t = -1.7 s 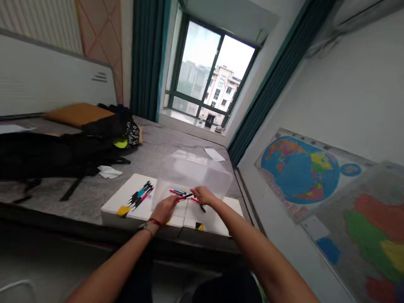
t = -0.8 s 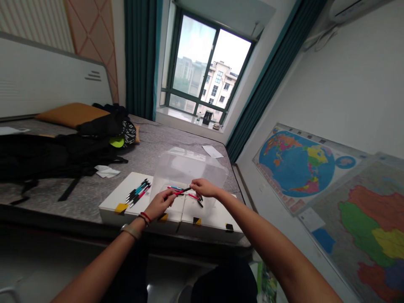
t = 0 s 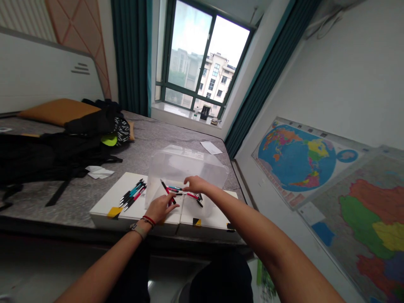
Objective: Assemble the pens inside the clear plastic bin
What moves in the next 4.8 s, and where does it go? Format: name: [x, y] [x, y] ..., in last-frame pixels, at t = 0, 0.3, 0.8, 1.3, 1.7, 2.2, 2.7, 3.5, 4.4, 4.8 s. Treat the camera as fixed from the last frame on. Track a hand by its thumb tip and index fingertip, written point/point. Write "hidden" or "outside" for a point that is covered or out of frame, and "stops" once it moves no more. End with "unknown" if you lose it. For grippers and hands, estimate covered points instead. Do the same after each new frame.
left hand: [178, 205]/[175, 198] [175, 203]/[172, 198] [176, 203]/[172, 199] [176, 203]/[172, 200] [172, 202]/[172, 198] [170, 202]/[172, 196] [173, 199]/[172, 197] [168, 202]/[173, 196] stops
right hand: [183, 192]/[185, 185] [196, 199]/[193, 193] [198, 198]/[195, 196] [197, 193]/[195, 193] [183, 196]/[180, 195] [184, 190]/[182, 189] [183, 192]/[181, 190] [192, 192]/[190, 191] [195, 195]/[194, 193] [193, 191]/[191, 190]

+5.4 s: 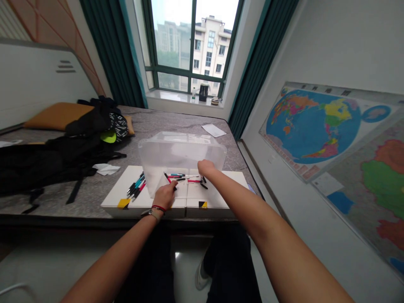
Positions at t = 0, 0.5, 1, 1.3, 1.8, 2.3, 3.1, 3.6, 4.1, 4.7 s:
right hand: [200, 172]/[199, 167] [199, 177]/[197, 174] [199, 177]/[197, 176] [192, 178]/[192, 176] [183, 183]/[183, 182] [187, 182]/[187, 181] [187, 183]/[187, 181] [183, 188]/[181, 187] stops

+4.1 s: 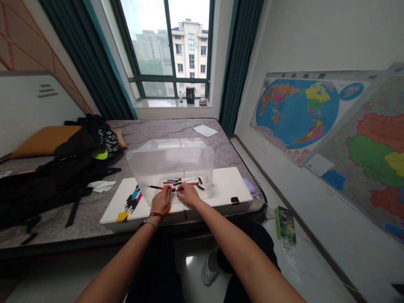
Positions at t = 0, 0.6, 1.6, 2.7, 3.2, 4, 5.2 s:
right hand: [179, 193]/[177, 192] [178, 194]/[177, 192] [178, 184]/[179, 186] [178, 186]/[179, 190] [177, 189]/[179, 189] [176, 189]/[178, 191] [179, 183]/[181, 188]

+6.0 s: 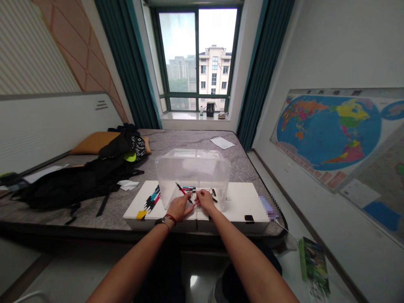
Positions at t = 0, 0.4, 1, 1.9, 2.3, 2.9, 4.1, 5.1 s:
red pen with black grip: [184, 192] [182, 204] [144, 211] [149, 191] [145, 194] stops
left hand: [193, 204]/[192, 194] [178, 216]/[188, 211] [145, 218]/[151, 204] [157, 187]/[153, 187] [139, 189]/[137, 184] [192, 193]/[193, 195] [185, 197]/[187, 195] [178, 196]/[182, 198]
right hand: [196, 192]/[197, 196] [195, 191]/[196, 197] [196, 191]/[197, 196] [195, 191]/[196, 196] [195, 191]/[196, 196] [195, 192]/[196, 196] [209, 189]/[206, 186] [190, 184]/[189, 185]

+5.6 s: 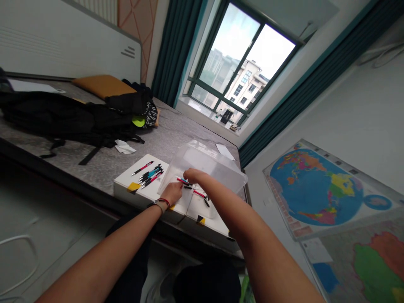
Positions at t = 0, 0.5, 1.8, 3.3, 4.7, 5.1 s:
right hand: [190, 183]/[186, 181] [207, 189]/[203, 187] [186, 185]/[186, 183] [188, 184]/[187, 183] [194, 187]/[194, 186] [187, 180]/[185, 181]

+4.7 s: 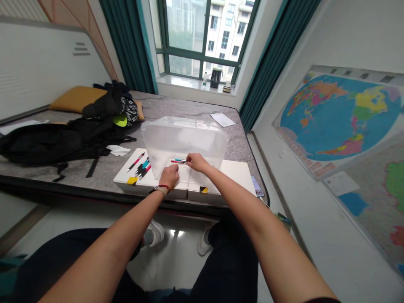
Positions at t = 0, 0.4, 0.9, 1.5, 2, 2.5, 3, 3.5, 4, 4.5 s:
red pen barrel: [177, 162] [177, 162] [181, 162] [186, 162] [192, 163] [183, 168] [178, 169] stops
right hand: [187, 162]/[187, 161] [179, 159]/[179, 160] [178, 159]/[177, 159] [185, 163]/[185, 162] [188, 162]/[189, 161] [187, 163]/[189, 164] [184, 160]/[185, 164] [203, 168]/[201, 168] [199, 168]/[199, 169] [188, 163]/[188, 161]

